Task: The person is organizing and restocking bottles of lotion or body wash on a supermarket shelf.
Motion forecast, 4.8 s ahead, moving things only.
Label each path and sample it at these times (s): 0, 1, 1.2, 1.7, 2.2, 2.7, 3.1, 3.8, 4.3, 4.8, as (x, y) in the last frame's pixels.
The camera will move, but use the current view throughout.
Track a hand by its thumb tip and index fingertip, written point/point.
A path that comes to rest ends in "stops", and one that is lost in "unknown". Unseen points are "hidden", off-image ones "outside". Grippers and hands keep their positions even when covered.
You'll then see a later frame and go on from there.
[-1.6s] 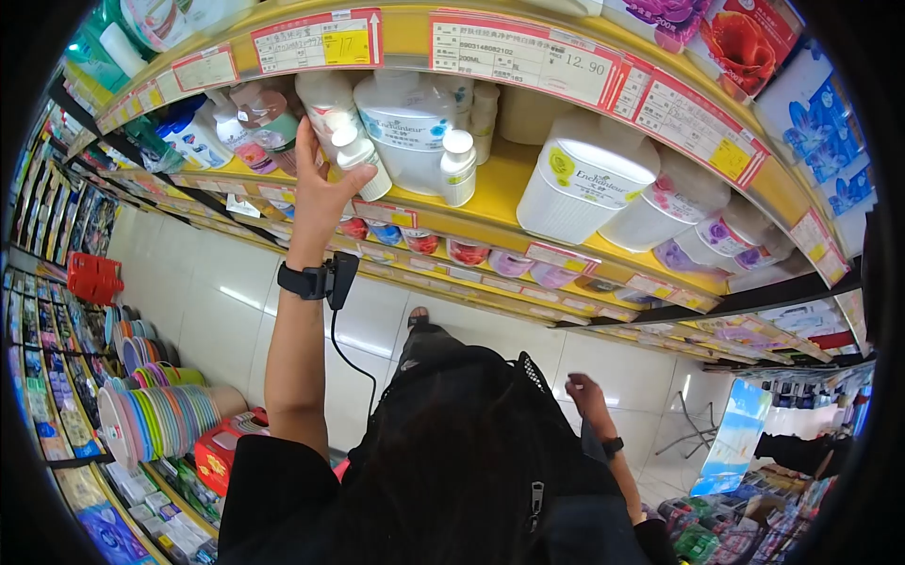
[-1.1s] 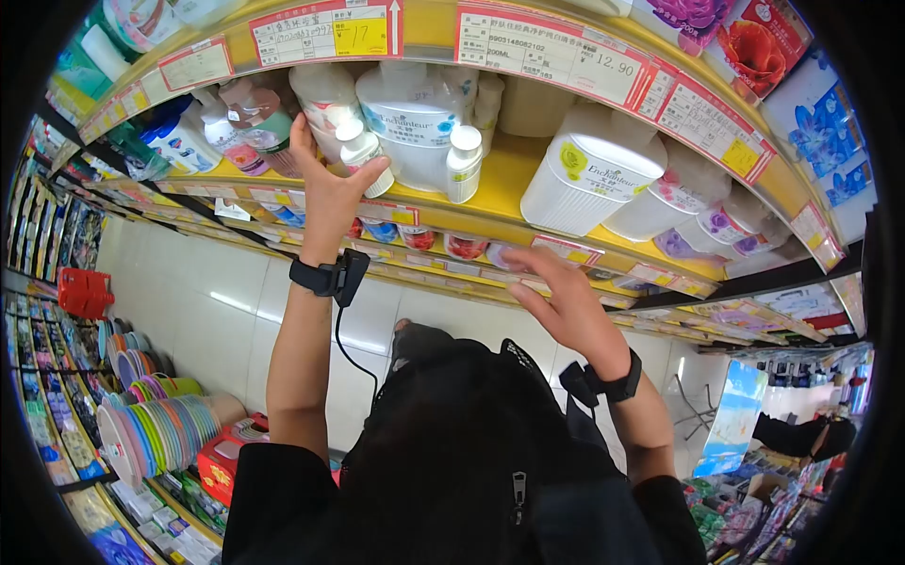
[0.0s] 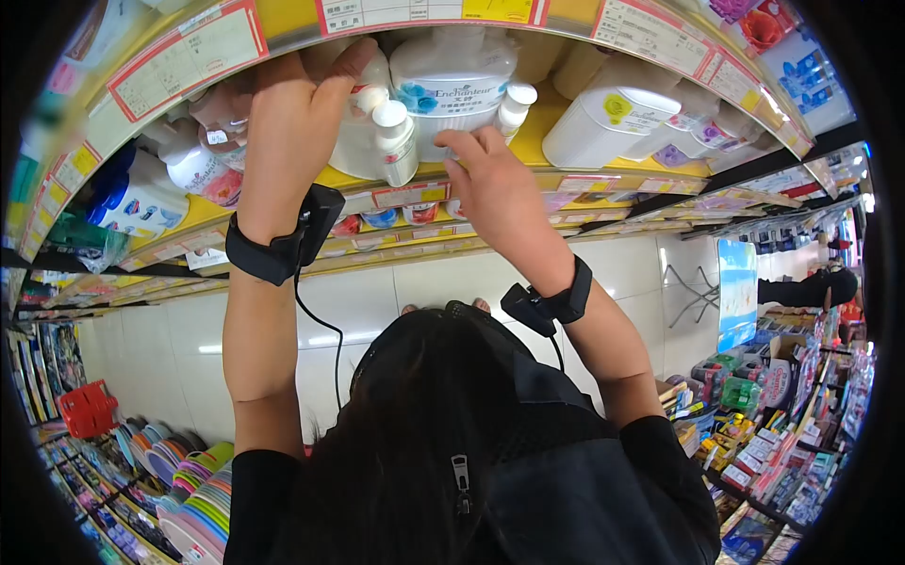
large white Enchanteur bottle with orange rose label and attached mini bottle: (355, 113) (399, 110) (395, 109) (375, 115) (402, 106) (388, 111) (398, 107) (403, 114) (353, 99) (360, 89)
large white Enchanteur bottle with blue rose label and attached mini bottle: (452, 93) (452, 93) (472, 80) (478, 87) (495, 62) (483, 60) (499, 53) (497, 74) (498, 92) (494, 105)
left hand: (365, 77)/(340, 69) (408, 42)/(360, 17) (389, 53)/(347, 33) (396, 116)/(345, 91) (422, 117)/(365, 90) (401, 121)/(351, 91) (411, 122)/(354, 93) (421, 144)/(373, 99) (384, 109)/(332, 88) (385, 99)/(353, 79)
right hand: (454, 164)/(446, 140) (457, 162)/(474, 124) (433, 161)/(460, 113) (504, 124)/(531, 90) (482, 118)/(500, 86) (491, 129)/(491, 101) (496, 124)/(498, 98) (490, 133)/(507, 99) (525, 136)/(543, 106) (528, 144)/(536, 113)

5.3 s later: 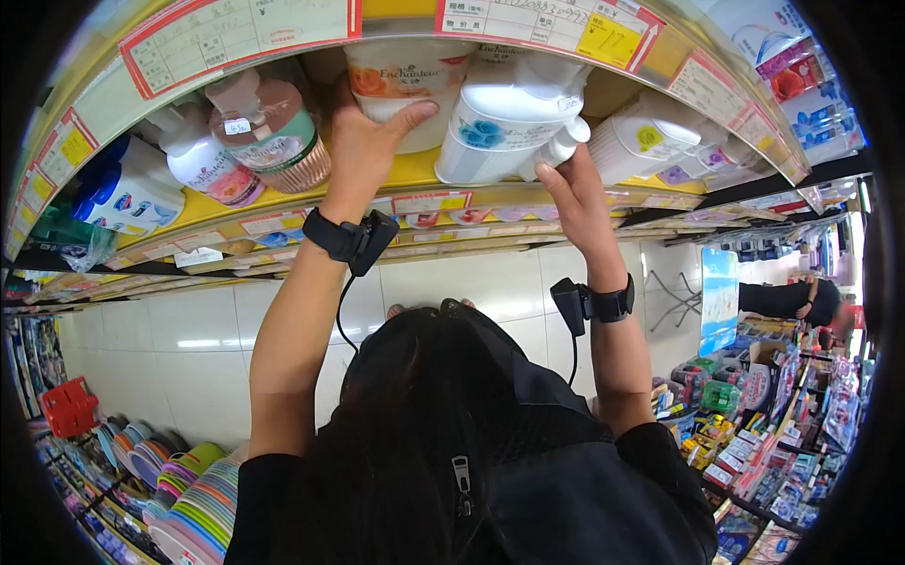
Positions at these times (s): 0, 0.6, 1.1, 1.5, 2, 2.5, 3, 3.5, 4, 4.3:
large white Enchanteur bottle with orange rose label and attached mini bottle: (407, 88) (407, 91) (391, 109) stops
large white Enchanteur bottle with blue rose label and attached mini bottle: (509, 124) (534, 122) (535, 121) (532, 116) (533, 117) (536, 109) stops
left hand: (432, 107)/(385, 72) (432, 111)/(401, 85) (421, 133)/(367, 94) (414, 132)/(366, 92) (416, 150)/(335, 97) (395, 214)/(382, 168) (392, 228)/(392, 203) (292, 237)/(265, 217) (235, 179)/(175, 151) (228, 178)/(185, 145)
right hand: (540, 165)/(549, 124) (560, 159)/(569, 124) (560, 156)/(578, 127) (557, 152)/(581, 127) (558, 195)/(585, 157) (531, 208)/(543, 168) (501, 196)/(501, 156) (511, 203)/(506, 174) (371, 244)/(354, 226) (349, 260)/(333, 238)

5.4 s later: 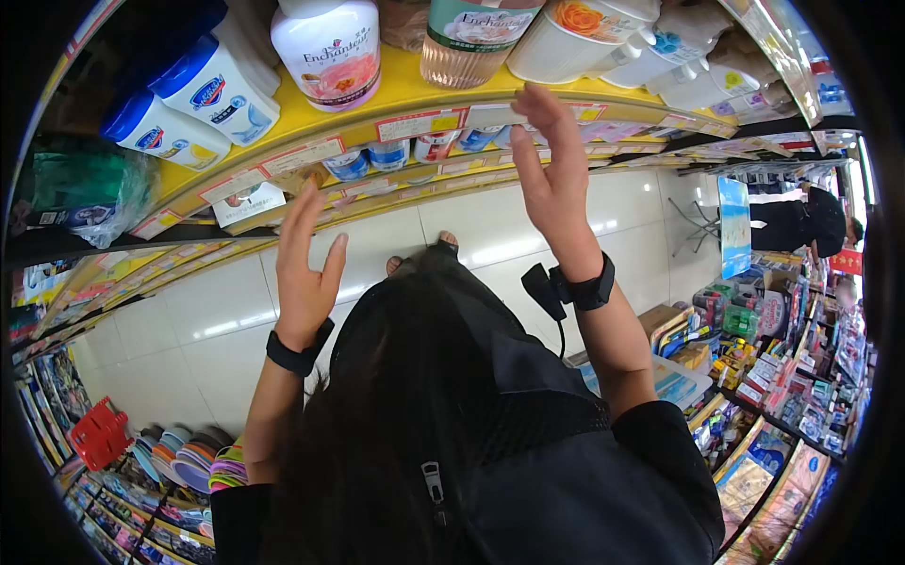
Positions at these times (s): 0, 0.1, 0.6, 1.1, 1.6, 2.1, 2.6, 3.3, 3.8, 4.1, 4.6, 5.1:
white pump bottle with pink rose label: (328, 51) (328, 51) (328, 51) (328, 51) (328, 51) (331, 49) (353, 45) (353, 45) (353, 45) (353, 45) (350, 35) (352, 31)
clear pink pump bottle with green label: (475, 31) (475, 31) (478, 21) (477, 24) (486, 25) stops
left hand: (341, 233)/(321, 190) (339, 256)/(330, 227) (320, 323)/(310, 313) (315, 302)/(306, 291) (334, 173)/(310, 113) (344, 100)/(279, 38) (288, 142)/(276, 94) (326, 255)/(325, 234) (336, 249)/(335, 227) (340, 182)/(315, 128) (381, 66)/(301, 25) (379, 52)/(307, 17)
right hand: (515, 131)/(530, 87) (514, 113)/(538, 66) (453, 69)/(491, 22) (444, 68)/(494, 27) (455, 71)/(495, 28) (461, 72)/(501, 28) (492, 90)/(538, 42) (468, 125)/(460, 100) (508, 128)/(506, 100) (514, 78)/(562, 24) (493, 61)/(553, 5) (491, 75)/(548, 20)

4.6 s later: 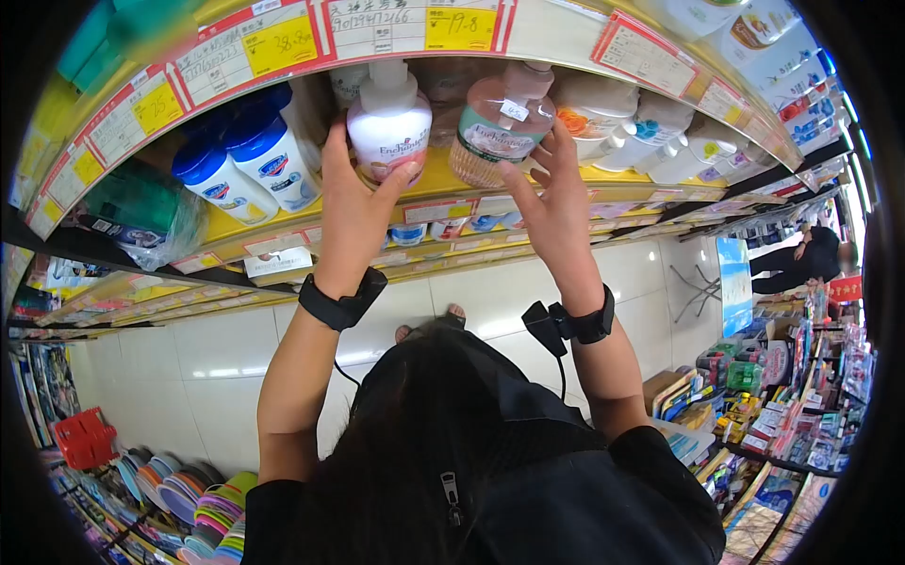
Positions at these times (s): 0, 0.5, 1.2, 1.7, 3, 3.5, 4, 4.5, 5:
white pump bottle with pink rose label: (389, 133) (391, 129) (390, 133) (404, 137) (403, 145) (393, 139) (409, 132) stops
left hand: (413, 164)/(350, 117) (412, 152)/(354, 110) (327, 84)/(355, 70) (342, 82)/(373, 73) (339, 106)/(366, 91) (333, 105)/(364, 93) (505, 199)/(467, 151) (527, 199)/(525, 191) (519, 198)/(518, 193)
right hand: (500, 165)/(549, 113) (498, 176)/(545, 125) (480, 183)/(528, 139) (465, 163)/(514, 114) (526, 236)/(534, 202) (522, 282)/(519, 265) (563, 303)/(559, 295) stops

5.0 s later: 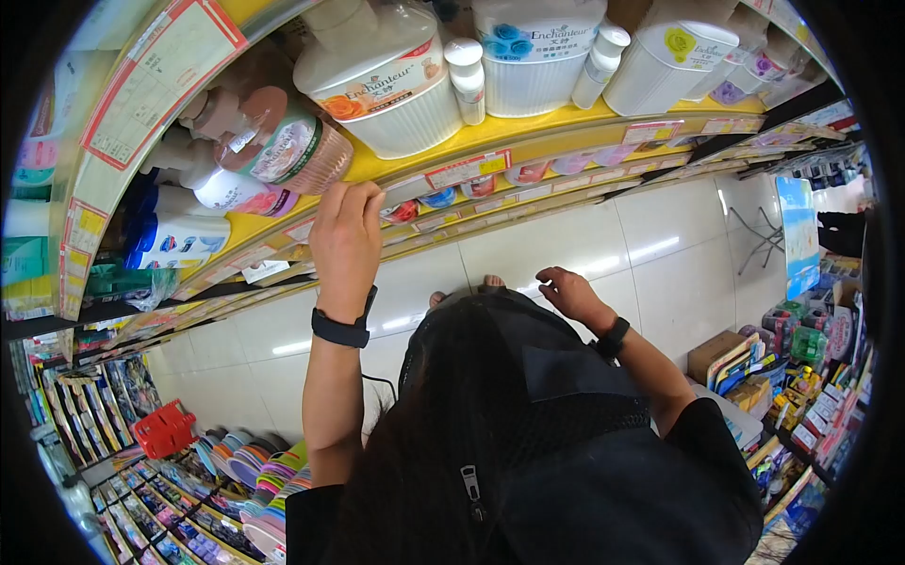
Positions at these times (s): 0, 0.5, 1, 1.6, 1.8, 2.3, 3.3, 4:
white Safeguard bottle with blue cap and yellow label: (167, 260) (167, 260) (167, 260) (167, 260) (167, 260) (167, 260) (167, 253) (174, 239)
left hand: (380, 194)/(374, 191) (380, 195)/(371, 183) (263, 195)/(189, 205) (321, 191)/(243, 177) (323, 188)/(247, 173) (331, 191)/(259, 174) (173, 264)/(153, 239) (184, 262)/(169, 224)
right hand: (542, 286)/(541, 276) (538, 286)/(537, 276) (539, 282)/(538, 272) (537, 278)/(536, 268) (538, 277)/(537, 267) (539, 278)/(538, 269) (210, 288)/(200, 241) (181, 259)/(178, 206)

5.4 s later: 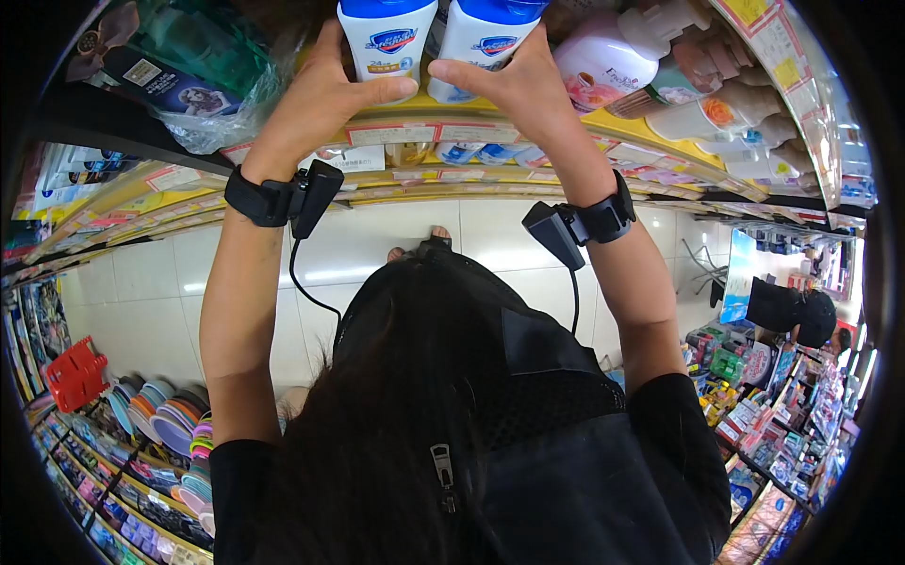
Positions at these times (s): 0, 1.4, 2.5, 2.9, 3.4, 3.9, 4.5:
white Safeguard bottle with blue cap and yellow label: (386, 40) (390, 33) (397, 38) (398, 40) (400, 42) (400, 39) (407, 30)
white Safeguard bottle with blue cap and pale blue label: (482, 42) (501, 50) (506, 51) (507, 50) (502, 50) (499, 51) (520, 41)
left hand: (408, 83)/(376, 28) (436, 86)/(380, 26) (416, 95)/(362, 9) (437, 105)/(394, 31) (436, 104)/(390, 27) (439, 100)/(390, 22) (402, 25)/outside
right hand: (433, 71)/(487, 2) (449, 71)/(488, 25) (477, 105)/(527, 28) (465, 98)/(516, 26) (461, 92)/(508, 24) (476, 116)/(536, 42) (539, 51)/outside

